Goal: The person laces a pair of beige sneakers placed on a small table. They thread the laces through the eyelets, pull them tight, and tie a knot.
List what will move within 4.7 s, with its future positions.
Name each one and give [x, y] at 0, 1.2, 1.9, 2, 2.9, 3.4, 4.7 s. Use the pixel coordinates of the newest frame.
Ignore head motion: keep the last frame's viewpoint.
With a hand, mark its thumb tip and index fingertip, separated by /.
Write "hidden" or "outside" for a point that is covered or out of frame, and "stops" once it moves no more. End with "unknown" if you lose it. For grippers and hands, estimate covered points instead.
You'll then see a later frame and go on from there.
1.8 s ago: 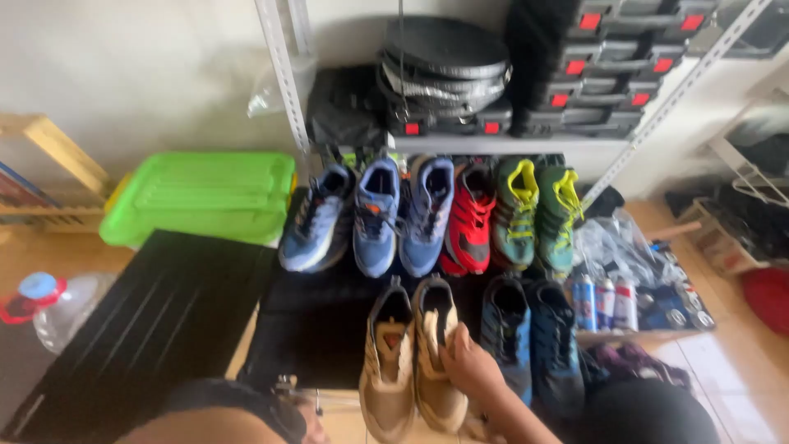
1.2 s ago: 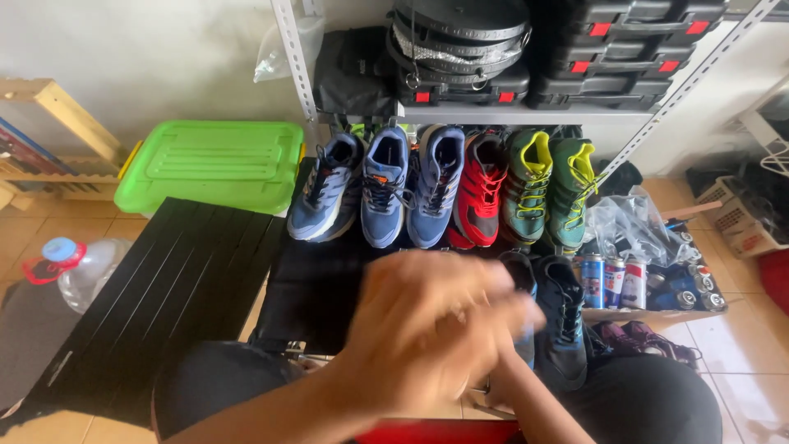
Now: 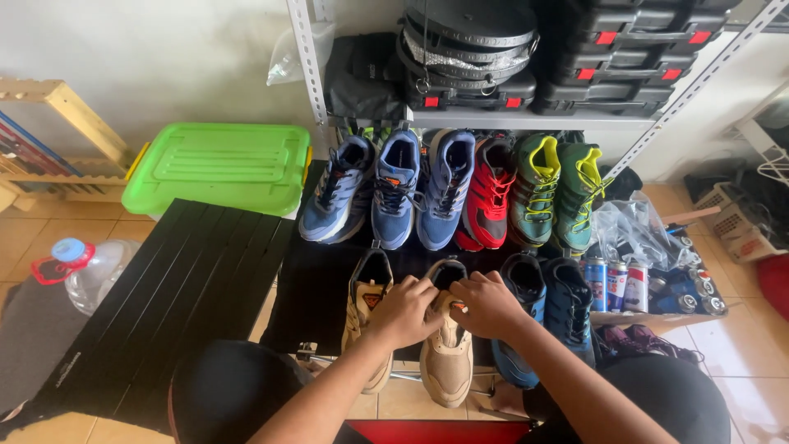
black shoelace: hidden hidden [444, 282] [448, 280] [446, 298] stops
left hand: [443, 315]/[435, 303] [436, 309]/[434, 285] [434, 301]/[433, 285] [440, 300]/[438, 280] [449, 301]/[446, 289] [446, 298]/[443, 288] [432, 291]/[427, 289]
right hand: [450, 310]/[459, 301] [478, 276]/[466, 270] [450, 292]/[456, 284] [452, 296]/[460, 282] [453, 308]/[454, 287] [457, 304]/[460, 285] [468, 304]/[456, 290]

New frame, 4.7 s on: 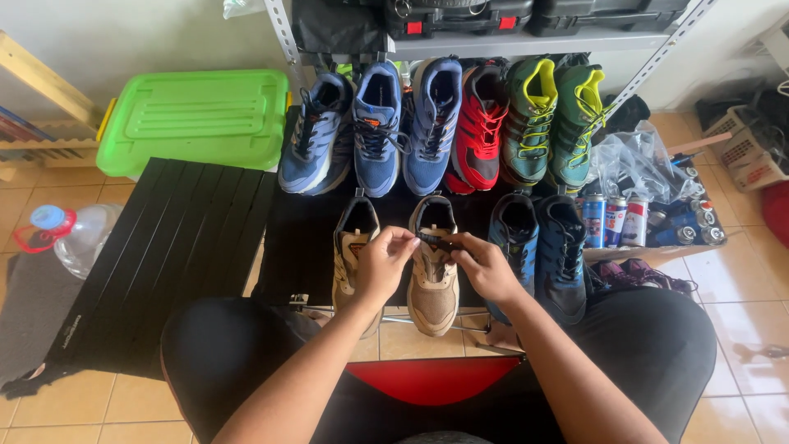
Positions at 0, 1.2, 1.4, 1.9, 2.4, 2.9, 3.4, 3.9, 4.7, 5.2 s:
black shoelace: [436, 242] [432, 240] [428, 232] [430, 247] [431, 248] [420, 236] [417, 225] [436, 246] [433, 249] [422, 217]
left hand: [417, 239]/[412, 237] [399, 236]/[398, 236] [374, 225]/[373, 225] [403, 238]/[404, 241] [428, 256]/[425, 250] [371, 231]/[375, 200] [344, 213]/[343, 217] [424, 250]/[423, 252] [430, 249]/[427, 251] [373, 219]/[373, 224]
right hand: [455, 251]/[443, 237] [442, 248]/[441, 241] [454, 241]/[455, 235] [444, 253]/[444, 250] [434, 254]/[433, 248] [448, 245]/[447, 239] [465, 240]/[463, 241] [445, 253]/[446, 255] [438, 256]/[438, 250] [469, 250]/[473, 217]

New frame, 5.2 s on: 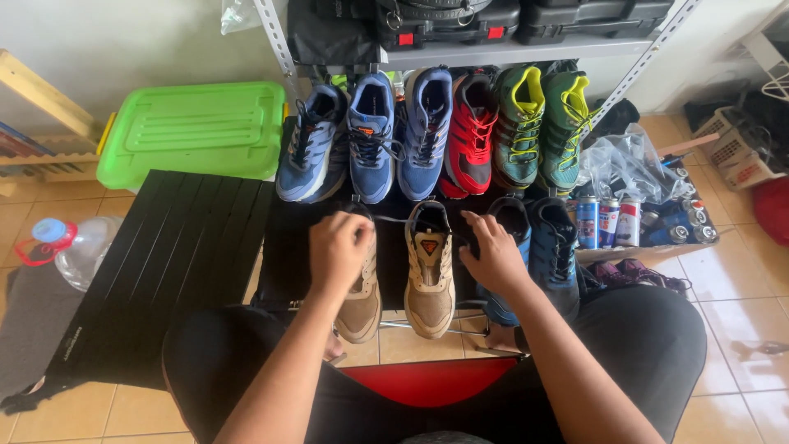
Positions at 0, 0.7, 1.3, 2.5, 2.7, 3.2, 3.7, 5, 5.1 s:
black shoelace: [417, 222] [391, 216] [424, 254] [431, 253] [419, 235] [440, 238] [448, 293] [438, 290] [436, 290]
left hand: [369, 224]/[369, 230] [299, 205]/[301, 210] [418, 257]/[416, 259] [412, 249]/[409, 248] [368, 233]/[367, 234] [388, 260]/[387, 264] [432, 289]/[432, 284] stops
right hand: [464, 253]/[467, 220] [464, 236]/[469, 249] [428, 263]/[428, 237] [453, 252]/[458, 260] [469, 241]/[472, 247] [502, 217]/[494, 226] [471, 260]/[464, 251] [444, 288]/[447, 289] [441, 289]/[445, 291]

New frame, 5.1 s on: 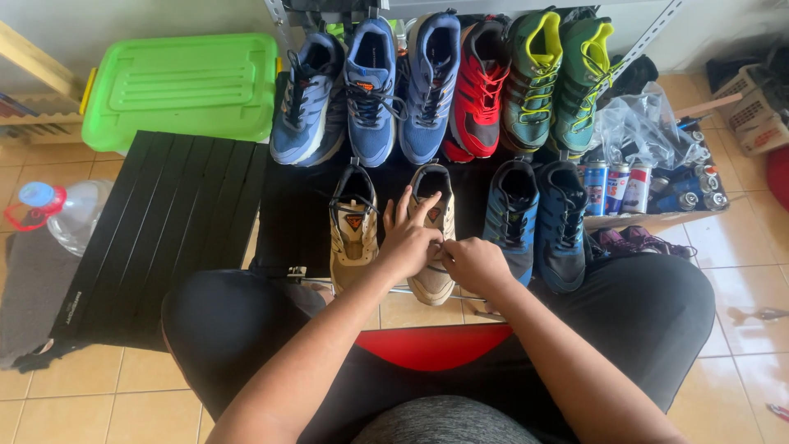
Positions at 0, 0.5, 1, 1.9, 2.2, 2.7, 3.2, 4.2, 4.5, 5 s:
beige sneaker: [432, 239] [432, 239] [431, 239] [442, 233] stops
black shoelace: [439, 257] [441, 255] [434, 255] [402, 223] [443, 233] [425, 244] [422, 243] [474, 240] [464, 245] [465, 245]
left hand: [435, 251]/[439, 245] [422, 254]/[429, 251] [422, 221]/[424, 224] [309, 160]/[317, 156] [443, 220]/[445, 217] [338, 196]/[320, 187] [349, 199]/[351, 182] [318, 170]/[310, 151] [398, 203]/[397, 187] [433, 227]/[434, 215]
right hand: [445, 255]/[448, 257] [445, 257]/[443, 230] [439, 259]/[440, 224] [458, 237]/[460, 233] [431, 245]/[427, 211] [534, 171]/[534, 177] [455, 218]/[461, 202] [543, 164]/[532, 166] [498, 250]/[499, 262] [474, 219]/[462, 222]

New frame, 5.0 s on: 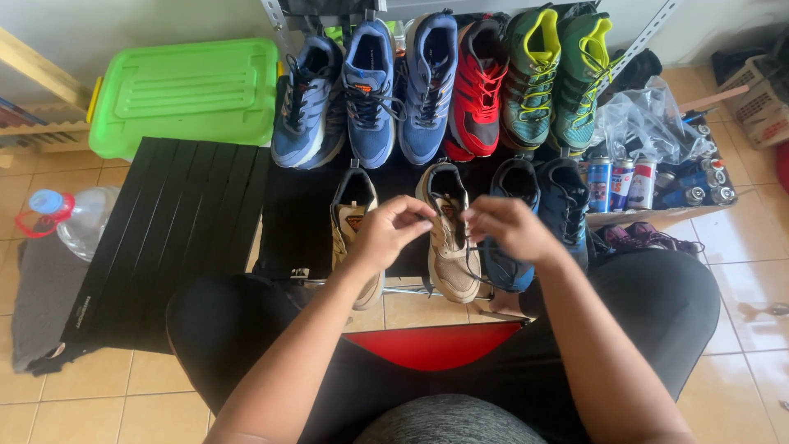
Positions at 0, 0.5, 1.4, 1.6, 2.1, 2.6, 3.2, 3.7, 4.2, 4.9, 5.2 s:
black shoelace: [465, 244] [465, 242] [454, 254] [450, 257] [459, 275] [463, 278] [465, 279] [464, 278] [460, 266] [450, 253] [433, 273]
left hand: [433, 226]/[433, 214] [347, 177]/[350, 153] [429, 232]/[423, 252] [423, 233]/[420, 241] [417, 244]/[417, 243] [425, 252]/[426, 255] [427, 249]/[425, 250] [432, 261]/[436, 208] [447, 229]/[442, 232] [438, 222]/[434, 223] [441, 222]/[433, 226]
right hand: [473, 218]/[461, 222] [502, 232]/[500, 244] [447, 250]/[462, 230] [454, 257]/[465, 251] [441, 241]/[439, 235] [440, 245]/[437, 241] [441, 245]/[431, 245] [447, 232]/[439, 230] [461, 217]/[455, 211] [456, 207]/[452, 209] [430, 280]/[441, 259]

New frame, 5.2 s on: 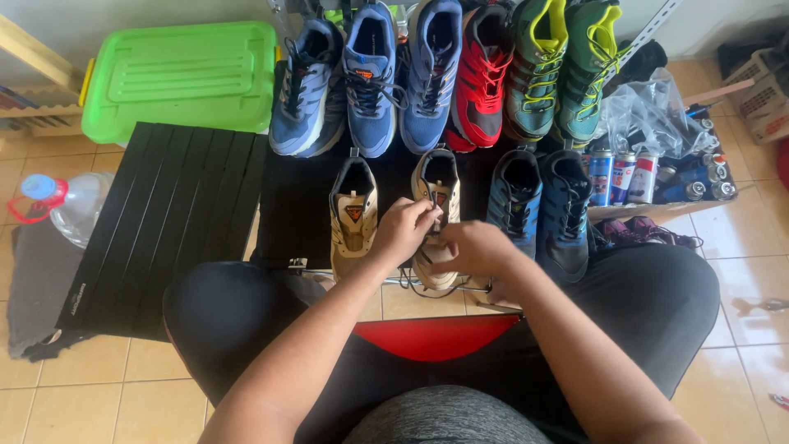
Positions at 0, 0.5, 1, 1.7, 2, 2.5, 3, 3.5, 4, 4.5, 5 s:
black shoelace: [432, 264] [452, 236] [449, 238] [437, 239] [433, 234] [447, 245] [444, 246] [442, 247] [443, 250] [446, 231] [457, 172]
left hand: [441, 213]/[433, 217] [441, 215]/[436, 216] [436, 215]/[430, 216] [438, 202]/[445, 211] [437, 202]/[438, 202] [448, 214]/[448, 216] [437, 203]/[440, 207] [449, 216]/[449, 216] [447, 221]/[447, 220] [445, 266]/[443, 229] [444, 268]/[442, 225]
right hand: [429, 271]/[440, 250] [579, 145]/[564, 142] [447, 220]/[457, 217] [438, 243]/[430, 233] [442, 260]/[440, 254] [442, 204]/[441, 197] [441, 220]/[438, 216] [438, 213]/[439, 205] [440, 210]/[440, 202] [438, 180]/[438, 176] [485, 71]/[481, 76]

